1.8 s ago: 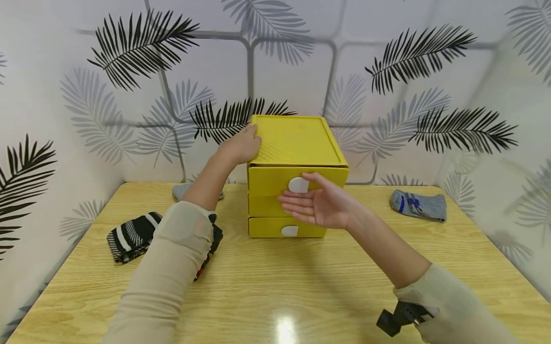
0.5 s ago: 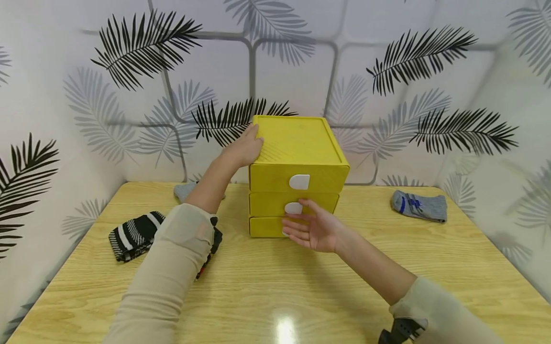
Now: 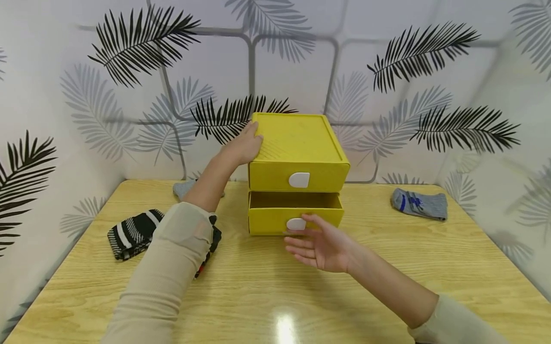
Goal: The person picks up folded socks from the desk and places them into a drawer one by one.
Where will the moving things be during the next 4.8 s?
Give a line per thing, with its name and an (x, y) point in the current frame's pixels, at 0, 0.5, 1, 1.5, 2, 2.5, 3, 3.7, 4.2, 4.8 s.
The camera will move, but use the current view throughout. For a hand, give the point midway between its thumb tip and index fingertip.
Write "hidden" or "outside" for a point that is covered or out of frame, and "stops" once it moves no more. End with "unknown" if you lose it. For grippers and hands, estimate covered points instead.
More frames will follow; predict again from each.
yellow drawer with white handle: (295, 222) (298, 233) (301, 246) (301, 265) (300, 281) stops
gray socks with blue logo: (419, 204) (419, 204) (419, 204) (419, 204) (419, 204) (419, 204) (419, 204) (419, 204) (419, 203) (416, 216)
right hand: (296, 218) (298, 229) (301, 241) (299, 261) (298, 277) (298, 280) (333, 249) (396, 186) (395, 208) (382, 220)

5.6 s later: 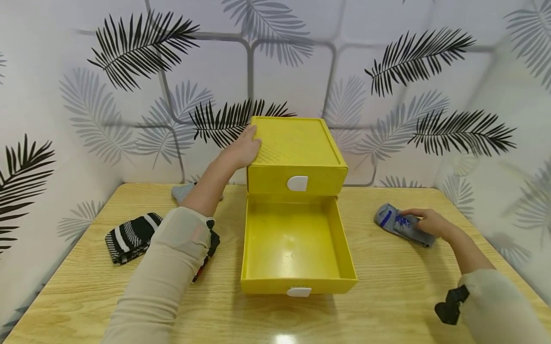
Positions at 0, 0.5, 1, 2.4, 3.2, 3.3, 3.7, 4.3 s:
gray socks with blue logo: (406, 226) (408, 232) (408, 237) (397, 221) (355, 241) (340, 241) (314, 242) (312, 245)
right hand: (399, 215) (394, 221) (395, 222) (390, 201) (348, 212) (335, 213) (315, 216) (316, 222)

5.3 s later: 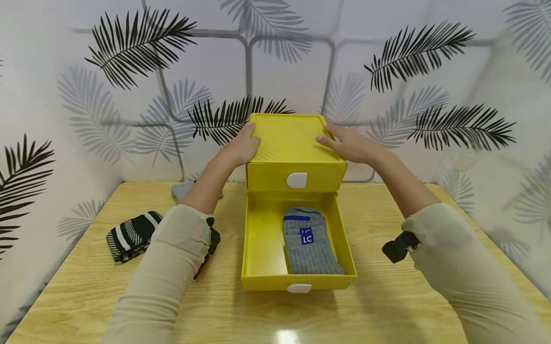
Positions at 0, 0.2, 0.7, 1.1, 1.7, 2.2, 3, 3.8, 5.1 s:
black, red and yellow argyle socks: (208, 248) (208, 248) (208, 248) (208, 248) (197, 260) (217, 240) (215, 248) (215, 253) (266, 227)
left hand: (260, 131) (261, 131) (242, 140) (212, 199) (200, 255) (227, 227) (217, 232) (217, 233) (255, 210)

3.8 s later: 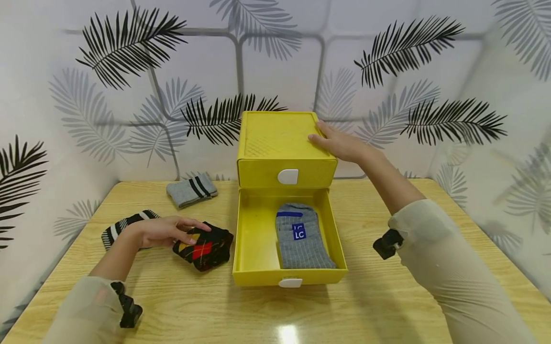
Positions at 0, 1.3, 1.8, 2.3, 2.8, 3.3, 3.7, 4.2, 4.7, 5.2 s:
yellow drawer with white handle: (290, 278) (290, 278) (290, 278) (290, 278) (290, 278) (289, 278) (290, 276) (290, 260) (287, 240) (286, 221)
black, red and yellow argyle socks: (203, 247) (249, 219) (272, 236) (265, 239) (264, 235) stops
left hand: (210, 230) (245, 205) (272, 222) (265, 211) (309, 285) (302, 276) (300, 272) (300, 254) (296, 234) (296, 219)

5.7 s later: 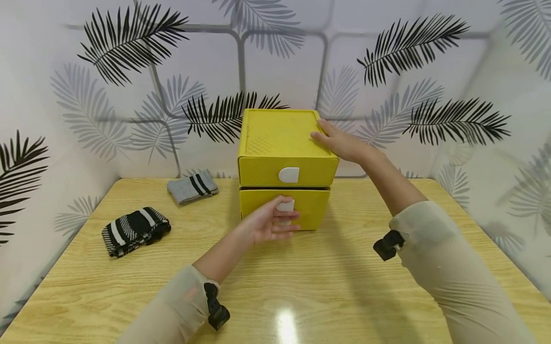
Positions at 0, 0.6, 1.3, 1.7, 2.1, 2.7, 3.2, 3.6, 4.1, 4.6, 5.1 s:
yellow drawer with white handle: (281, 223) (281, 223) (283, 226) (282, 239) (283, 254) (284, 271) (286, 284) (288, 293) stops
left hand: (295, 204) (297, 221) (292, 225) (292, 236) (292, 250) (294, 265) (297, 279) (299, 286) (300, 297) (235, 230) (176, 215)

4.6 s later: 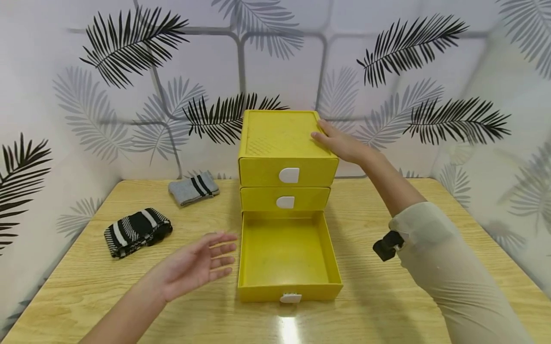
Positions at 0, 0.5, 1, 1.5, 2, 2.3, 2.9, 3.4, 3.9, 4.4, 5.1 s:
black and white striped socks: (138, 232) (138, 232) (143, 228) (168, 226) (168, 229) (169, 231) (169, 232) (171, 234) (180, 240) (190, 238) (213, 239)
left hand: (236, 230) (177, 215) (173, 227) (200, 220) (178, 216) (180, 218) (184, 220) (186, 220) (192, 223) (199, 220) (221, 220)

